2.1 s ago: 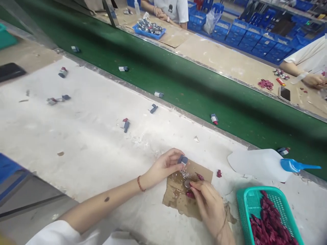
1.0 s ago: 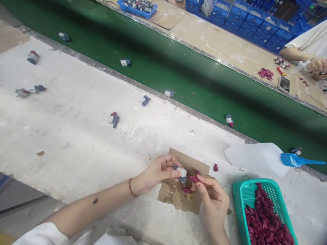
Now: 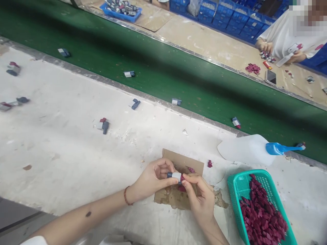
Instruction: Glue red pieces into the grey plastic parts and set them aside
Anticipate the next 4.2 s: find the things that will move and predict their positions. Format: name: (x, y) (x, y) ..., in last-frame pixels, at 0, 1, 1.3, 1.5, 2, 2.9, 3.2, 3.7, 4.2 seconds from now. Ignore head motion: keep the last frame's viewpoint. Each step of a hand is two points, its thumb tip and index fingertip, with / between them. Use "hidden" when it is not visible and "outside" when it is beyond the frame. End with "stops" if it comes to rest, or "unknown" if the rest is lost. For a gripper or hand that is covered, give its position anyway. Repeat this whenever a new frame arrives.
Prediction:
grey and blue plastic part: (175, 176) (210, 111) stops
grey and blue plastic part: (177, 102) (192, 108) (191, 115) (179, 131) (165, 161) (171, 176) (172, 177) (175, 162) hidden
small red plastic piece: (182, 178) (216, 113) stops
small red plastic piece: hidden (254, 196) (207, 189) (178, 182) (170, 177) (177, 176) (177, 177) (184, 164) hidden
left hand: (181, 180)/(172, 173) (189, 110)/(189, 109) (188, 117)/(187, 113) (178, 132)/(178, 126) (175, 166)/(173, 160) (176, 179)/(180, 177) (176, 179)/(180, 177) (175, 163)/(178, 159) (184, 104)/(186, 98)
right hand: (183, 179)/(179, 181) (253, 197)/(248, 194) (209, 184)/(208, 186) (182, 177)/(182, 186) (177, 177)/(179, 190) (185, 170)/(186, 180) (183, 171)/(183, 183) (213, 182)/(208, 182) (246, 201)/(241, 202)

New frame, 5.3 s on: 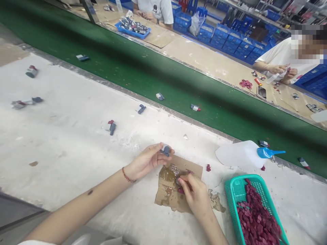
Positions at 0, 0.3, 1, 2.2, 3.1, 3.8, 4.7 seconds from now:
grey and blue plastic part: (166, 150) (163, 152) (175, 175) (184, 176) (197, 115) stops
grey and blue plastic part: (160, 97) (160, 97) (160, 97) (160, 97) (211, 120) (182, 155) (168, 159)
small red plastic piece: (178, 179) (176, 181) (184, 176) (190, 178) (202, 117) stops
small red plastic piece: hidden hidden hidden hidden (245, 201) (191, 179) (186, 180)
left hand: (167, 142)/(169, 150) (169, 154)/(174, 157) (177, 179)/(177, 181) (177, 181)/(177, 180) (204, 121)/(209, 120) (179, 155)/(179, 154) (171, 160)/(174, 159)
right hand: (181, 179)/(179, 186) (179, 181)/(178, 190) (189, 178)/(186, 179) (197, 189)/(191, 187) (248, 205)/(242, 200) (193, 178)/(189, 179) (187, 178)/(187, 181)

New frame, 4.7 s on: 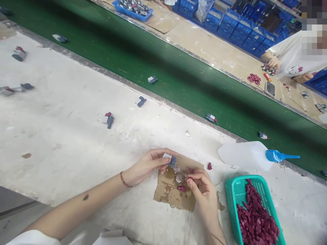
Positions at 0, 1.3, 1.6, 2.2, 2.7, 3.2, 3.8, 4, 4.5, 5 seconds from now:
grey and blue plastic part: (170, 160) (173, 168) (174, 171) (173, 175) (166, 154) (164, 135) (211, 112) stops
grey and blue plastic part: (152, 80) (152, 80) (152, 80) (152, 80) (152, 80) (152, 80) (152, 80) (173, 94) (226, 129) (177, 155)
small red plastic piece: (187, 179) (186, 178) (182, 178) (179, 179) (170, 149) (168, 130) (205, 118) (217, 114) stops
small red plastic piece: hidden hidden hidden hidden hidden hidden hidden hidden (248, 202) (208, 187)
left hand: (173, 159)/(175, 157) (177, 172)/(181, 167) (177, 175)/(177, 173) (176, 180)/(177, 179) (167, 150)/(164, 152) (162, 132)/(161, 132) (201, 109)/(204, 103) (213, 120)/(216, 113) (215, 127)/(216, 122) (182, 152)/(182, 145)
right hand: (188, 178)/(188, 179) (191, 179)/(188, 179) (186, 179)/(183, 180) (180, 184)/(176, 187) (197, 174)/(191, 173) (207, 171)/(201, 173) (240, 208)/(235, 198) (234, 200)/(227, 191) (249, 204)/(245, 197) (213, 185)/(209, 186)

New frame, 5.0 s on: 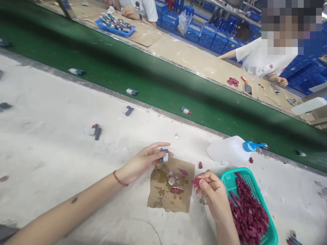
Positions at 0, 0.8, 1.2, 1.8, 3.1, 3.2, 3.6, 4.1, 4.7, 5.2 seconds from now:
grey and blue plastic part: (164, 155) (151, 163) (158, 167) (165, 179) (164, 181) (165, 182) (168, 181) (178, 106) (201, 118) (201, 118)
grey and blue plastic part: (132, 92) (132, 92) (132, 92) (132, 92) (132, 92) (132, 92) (132, 92) (132, 92) (132, 92) (231, 130)
grey and blue plastic part: (76, 71) (76, 71) (76, 71) (76, 71) (76, 71) (76, 71) (76, 71) (76, 71) (163, 116) (164, 135)
small red plastic piece: (196, 182) (169, 179) (177, 177) (176, 180) (172, 183) (172, 183) (173, 182) (184, 104) (213, 122) (213, 122)
left hand: (169, 152)/(171, 146) (166, 170)/(160, 162) (167, 174)/(170, 173) (171, 188)/(174, 182) (170, 183)/(159, 193) (170, 182)/(159, 192) (171, 179)/(160, 190) (177, 110)/(175, 109) (162, 118)/(160, 115) (212, 130)/(216, 126)
right hand: (200, 178)/(198, 181) (171, 177)/(172, 187) (181, 173)/(179, 178) (180, 176)/(178, 180) (173, 184)/(171, 187) (172, 184)/(170, 188) (174, 182)/(170, 182) (236, 189)/(232, 183) (232, 197)/(227, 198) (245, 201)/(240, 195)

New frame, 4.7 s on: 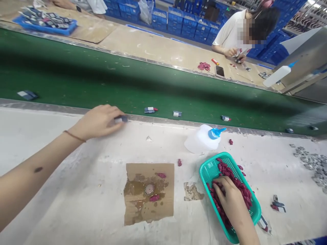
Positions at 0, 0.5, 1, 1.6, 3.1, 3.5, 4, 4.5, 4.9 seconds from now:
grey and blue plastic part: (177, 114) (188, 117) (167, 127) (138, 162) (134, 167) (132, 167) (116, 162) (116, 162) (106, 150)
grey and blue plastic part: (121, 119) (131, 140) stops
small red plastic piece: hidden (226, 186) (186, 183) (144, 189) (146, 187) (161, 181) (165, 181) stops
left hand: (125, 121)/(126, 118) (187, 121)/(191, 116) (164, 122)/(169, 123) (119, 167)/(122, 162) (120, 169)/(123, 166) (119, 169)/(123, 166) (107, 164)/(108, 160) (107, 163)/(110, 160) (107, 151)/(112, 147)
right hand: (216, 183)/(212, 185) (225, 186)/(221, 180) (189, 184)/(181, 177) (151, 189)/(147, 186) (150, 186)/(150, 189) (165, 183)/(164, 185) (211, 183)/(211, 181) (213, 187)/(213, 188) (212, 181)/(212, 179)

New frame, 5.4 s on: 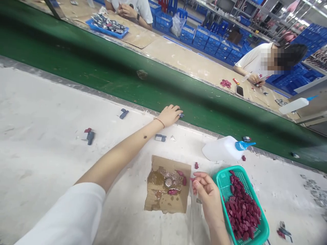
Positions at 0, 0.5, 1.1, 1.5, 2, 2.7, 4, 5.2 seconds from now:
grey and blue plastic part: (160, 137) (160, 137) (160, 137) (160, 137) (160, 137) (160, 137) (157, 164) (162, 180)
grey and blue plastic part: (181, 115) (172, 134) (156, 167) (160, 171) (162, 174) (168, 121) (185, 111) (185, 111)
small red plastic piece: (193, 179) (168, 181) (174, 178) (171, 177) (169, 179) (175, 121) (181, 113) (181, 113)
left hand: (179, 117)/(183, 114) (172, 130)/(176, 135) (162, 169)/(163, 164) (166, 178)/(170, 172) (168, 182)/(171, 175) (171, 124)/(170, 120) (166, 156)/(163, 161) (163, 181)/(168, 178)
right hand: (194, 180)/(191, 179) (171, 179)/(172, 190) (178, 176)/(179, 179) (175, 179)/(176, 181) (171, 182)/(172, 187) (223, 181)/(219, 178) (174, 180)/(173, 188) (174, 177)/(173, 182)

